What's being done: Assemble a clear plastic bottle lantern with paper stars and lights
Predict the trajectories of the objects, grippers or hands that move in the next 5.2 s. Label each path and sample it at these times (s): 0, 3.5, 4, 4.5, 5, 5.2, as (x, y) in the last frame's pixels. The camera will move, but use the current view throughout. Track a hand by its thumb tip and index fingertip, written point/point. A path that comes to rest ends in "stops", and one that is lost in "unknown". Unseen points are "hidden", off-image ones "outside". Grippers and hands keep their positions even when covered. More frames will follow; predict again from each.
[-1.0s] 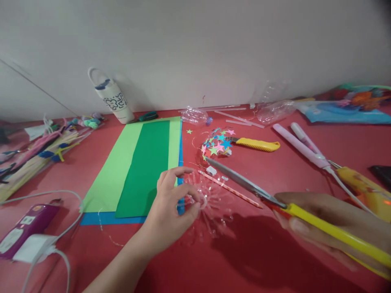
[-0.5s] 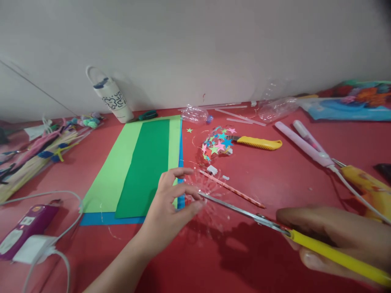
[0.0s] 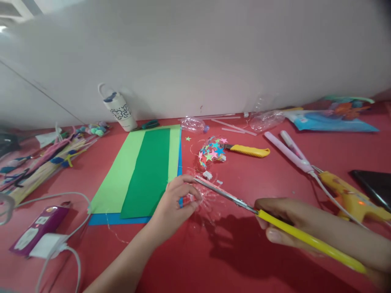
yellow-handled scissors: hidden (277, 233) (276, 234) (273, 234) (275, 217) (275, 209)
clear plastic bottle top cut into petals: (200, 202) (207, 202) (206, 204) stops
left hand: (195, 201)/(199, 204) (199, 198)/(203, 202) (203, 204)/(205, 207) stops

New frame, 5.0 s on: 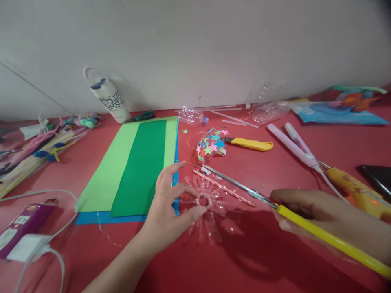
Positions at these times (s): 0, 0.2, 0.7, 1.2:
yellow-handled scissors: (279, 216) (280, 208) (286, 205) (285, 204)
left hand: (199, 204)/(198, 201) (199, 203)/(201, 201) (195, 200)/(198, 189) (197, 203)/(194, 168)

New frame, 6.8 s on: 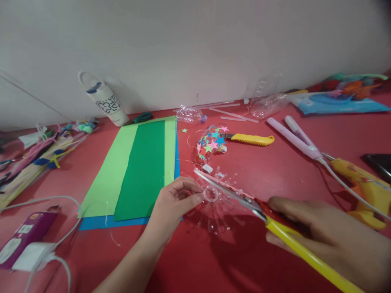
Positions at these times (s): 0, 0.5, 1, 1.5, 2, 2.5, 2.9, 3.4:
yellow-handled scissors: (273, 207) (274, 196) (273, 189) (271, 188) (272, 188) (269, 188) (274, 187) (273, 188)
clear plastic bottle top cut into petals: (210, 195) (204, 194) (203, 192) (207, 195) (209, 195) stops
left hand: (202, 195)/(198, 195) (200, 199)/(199, 191) (202, 199)/(186, 169) (197, 201)/(200, 162) (187, 186)/(190, 184) (206, 212)/(201, 169) (184, 177)/(186, 166) (200, 189)/(207, 185)

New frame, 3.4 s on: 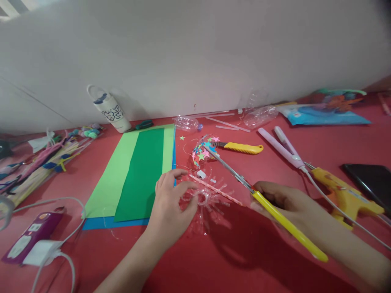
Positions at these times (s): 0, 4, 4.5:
yellow-handled scissors: (254, 194) hidden (256, 220)
left hand: (192, 194)/(198, 190) (186, 187)/(193, 194) (192, 191)/(191, 195)

